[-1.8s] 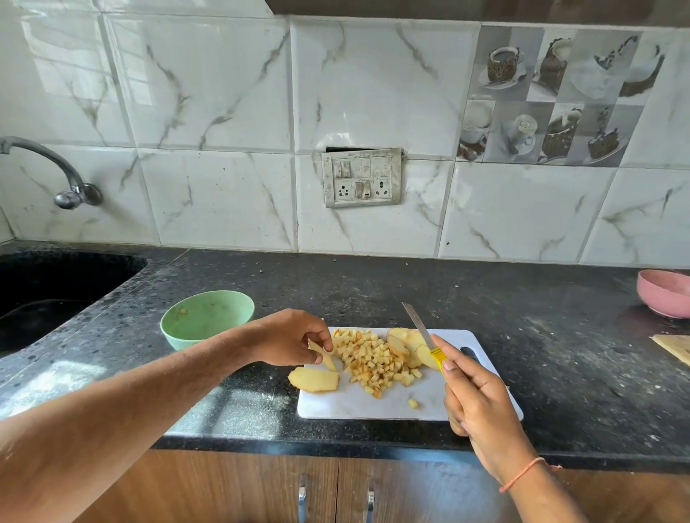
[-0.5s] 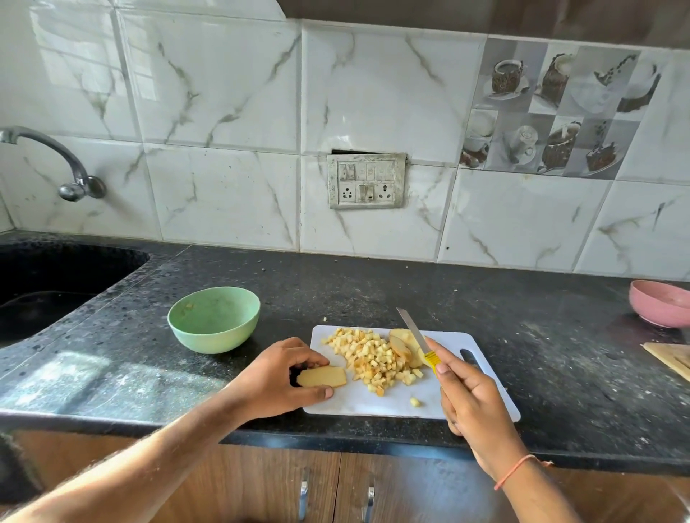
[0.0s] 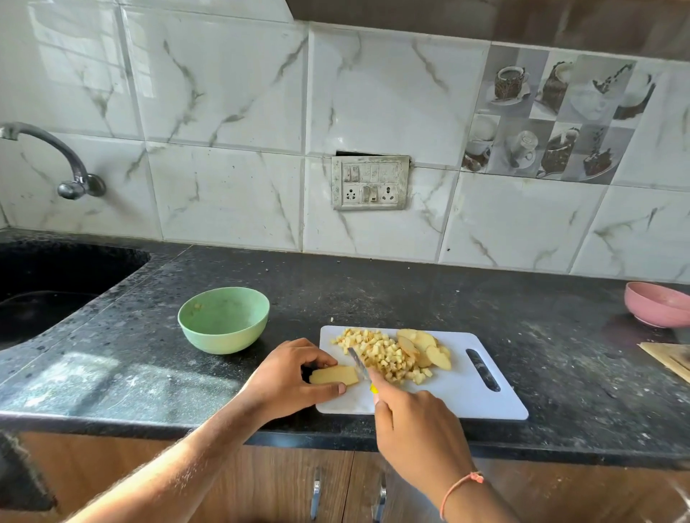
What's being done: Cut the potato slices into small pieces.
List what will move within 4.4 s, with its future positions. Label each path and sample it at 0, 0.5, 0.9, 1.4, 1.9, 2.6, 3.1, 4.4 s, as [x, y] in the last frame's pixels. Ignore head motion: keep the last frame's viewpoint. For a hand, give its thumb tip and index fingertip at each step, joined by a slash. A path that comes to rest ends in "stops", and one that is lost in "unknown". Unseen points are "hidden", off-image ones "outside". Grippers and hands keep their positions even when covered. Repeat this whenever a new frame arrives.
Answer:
small knife with yellow handle: [369, 381] [353, 372] [364, 401] [363, 388] [342, 372] [364, 389] [363, 375] [352, 389]
right hand: [381, 391]/[370, 351] [366, 400]/[356, 359] [383, 445]/[366, 383] [382, 422]/[373, 366] [367, 405]/[348, 359] [379, 429]/[369, 364] [381, 410]/[370, 354] [373, 426]/[361, 367]

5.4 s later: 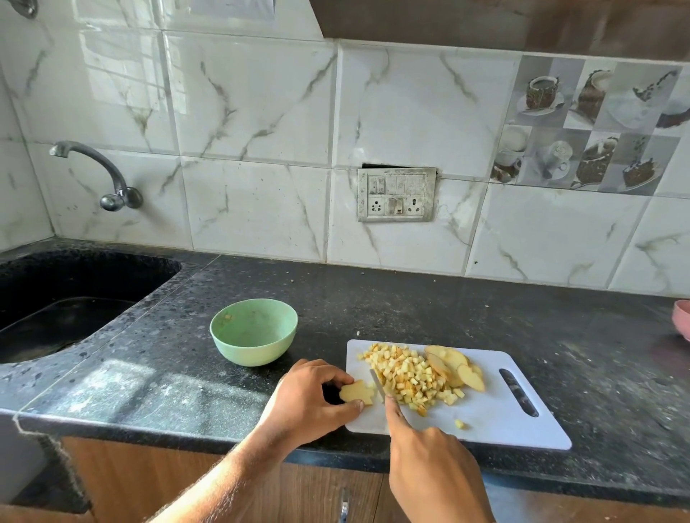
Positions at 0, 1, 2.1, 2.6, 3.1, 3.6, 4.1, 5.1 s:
small knife with yellow handle: [383, 394] [377, 390] [373, 393] [365, 388] [372, 416] [382, 403] [370, 393] [379, 410]
right hand: [399, 427]/[391, 373] [396, 425]/[386, 370] [390, 417]/[384, 369] [394, 423]/[373, 369] [391, 463]/[374, 400] [400, 453]/[382, 391] [390, 426]/[379, 371] [405, 447]/[386, 388]

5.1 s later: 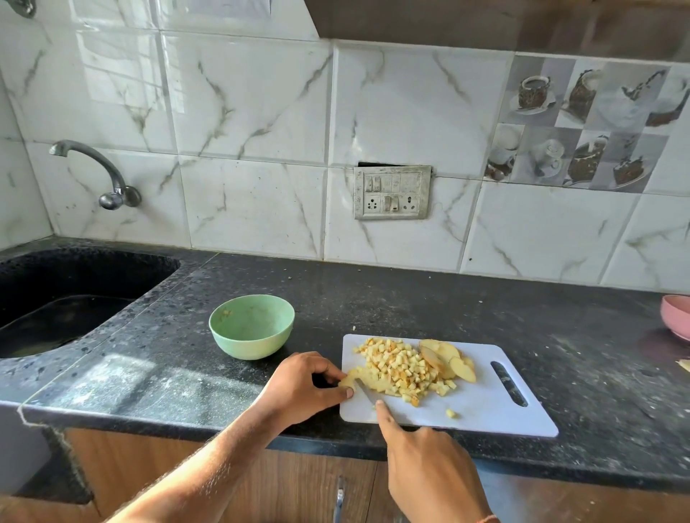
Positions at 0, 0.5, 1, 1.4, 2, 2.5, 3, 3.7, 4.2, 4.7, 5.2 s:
small knife with yellow handle: [373, 399] [369, 380] [380, 372] [427, 357] [427, 359] [396, 381] [360, 382] [352, 380] [379, 397] [456, 348] [464, 346]
long potato slice: [349, 382] [347, 383] [346, 385] [346, 385] [346, 385] [351, 380] [349, 382] [347, 380] [352, 382] [350, 380] [378, 363]
left hand: [352, 391]/[345, 379] [349, 394]/[342, 379] [326, 373]/[333, 366] [341, 368]/[339, 363] [338, 378]/[340, 370] [352, 388]/[343, 373] [351, 385]/[343, 374] [351, 386]/[345, 377] [352, 387]/[346, 376] [354, 386]/[352, 367] [376, 363]/[378, 356]
right hand: [398, 435]/[380, 379] [394, 405]/[377, 361] [395, 395]/[386, 353] [438, 375]/[428, 345] [438, 376]/[431, 346] [405, 390]/[394, 356] [376, 402]/[366, 363] [378, 416]/[357, 367] [405, 431]/[383, 379] [468, 365]/[459, 339] [477, 362]/[470, 336]

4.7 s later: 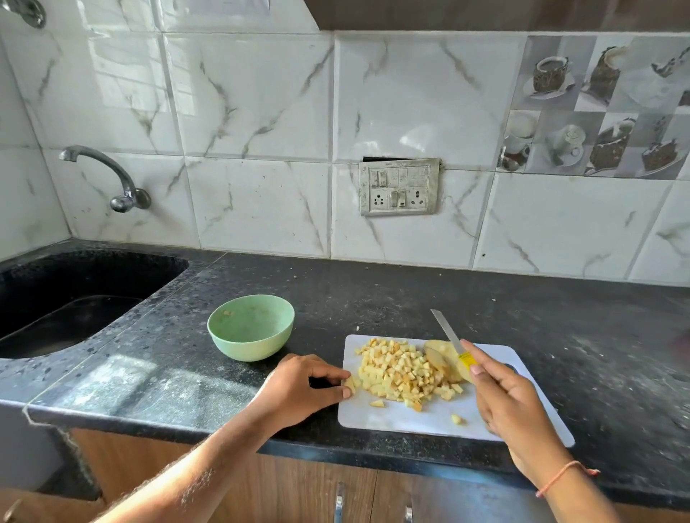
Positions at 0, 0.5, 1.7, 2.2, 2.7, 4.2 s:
small knife with yellow handle: [461, 352] [470, 349] [483, 346] [470, 351] [399, 409] [374, 392]
long potato slice: [350, 384] [379, 366] hidden hidden hidden hidden
oval potato slice with skin: [436, 359] [436, 359] [449, 352] [351, 386] [349, 395] [353, 393]
left hand: [354, 391]/[352, 370] [377, 366]/[380, 358] [454, 347]/[438, 334] [353, 401]/[354, 358] [351, 412]/[345, 376] [364, 413]/[355, 367]
right hand: [475, 370]/[465, 341] [485, 366]/[477, 338] [497, 361]/[490, 335] [482, 367]/[474, 339] [408, 421]/[393, 378] [389, 409]/[381, 364]

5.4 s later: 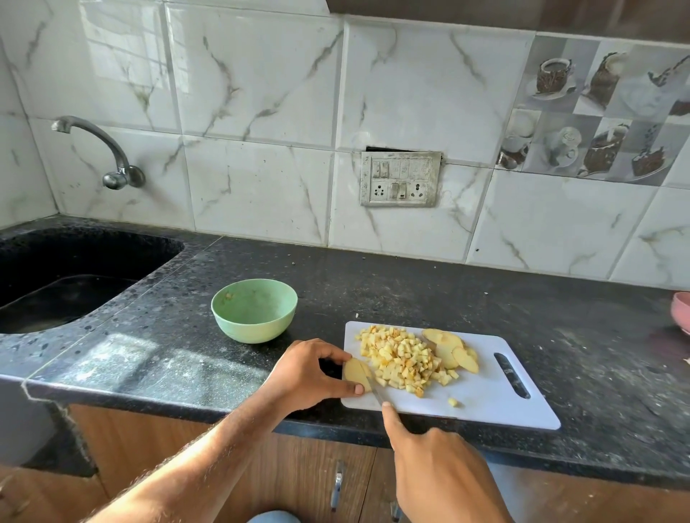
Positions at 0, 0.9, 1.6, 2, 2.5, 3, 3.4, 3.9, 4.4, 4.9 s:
small knife with yellow handle: [381, 399] [357, 368] [382, 419] [362, 380] [355, 378] [406, 397] [430, 360] [438, 360] stops
left hand: [363, 390]/[351, 357] [355, 384]/[344, 365] [354, 385]/[343, 366] [350, 380]/[341, 369] [350, 381]/[339, 359] [356, 377]/[354, 349] [356, 383]/[368, 351] [362, 379]/[367, 362] [360, 377]/[355, 367] [366, 388]/[355, 370]
right hand: [400, 438]/[385, 378] [384, 402]/[364, 354] [408, 455]/[390, 390] [380, 409]/[367, 362] [383, 411]/[359, 365] [417, 410]/[401, 364] [445, 375]/[434, 346] [450, 375]/[441, 344] [452, 373]/[445, 343] [454, 372]/[448, 343]

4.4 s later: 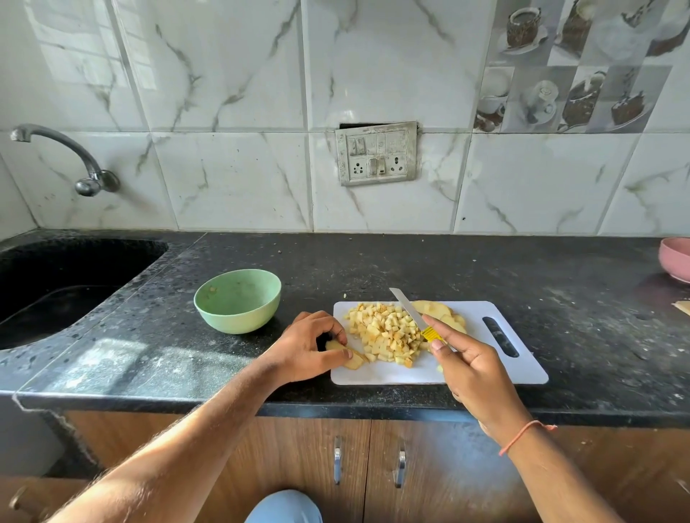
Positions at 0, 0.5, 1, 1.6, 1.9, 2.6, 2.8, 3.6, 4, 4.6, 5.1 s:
small knife with yellow handle: [425, 328] [426, 327] [425, 328] [416, 332] [389, 356] [362, 378] [372, 377] [350, 355] [368, 373] [347, 356] [353, 380]
left hand: [348, 354]/[344, 346] [355, 364]/[344, 348] [322, 371]/[324, 352] [343, 364]/[336, 342] [345, 364]/[341, 341] [346, 361]/[337, 347] stops
right hand: [436, 340]/[427, 311] [439, 338]/[429, 311] [437, 340]/[426, 312] [429, 345]/[418, 317] [398, 365]/[386, 332] [385, 410]/[365, 357] [399, 410]/[379, 354] [374, 388]/[354, 342] [395, 411]/[376, 350] [364, 384]/[351, 338] [372, 415]/[356, 355]

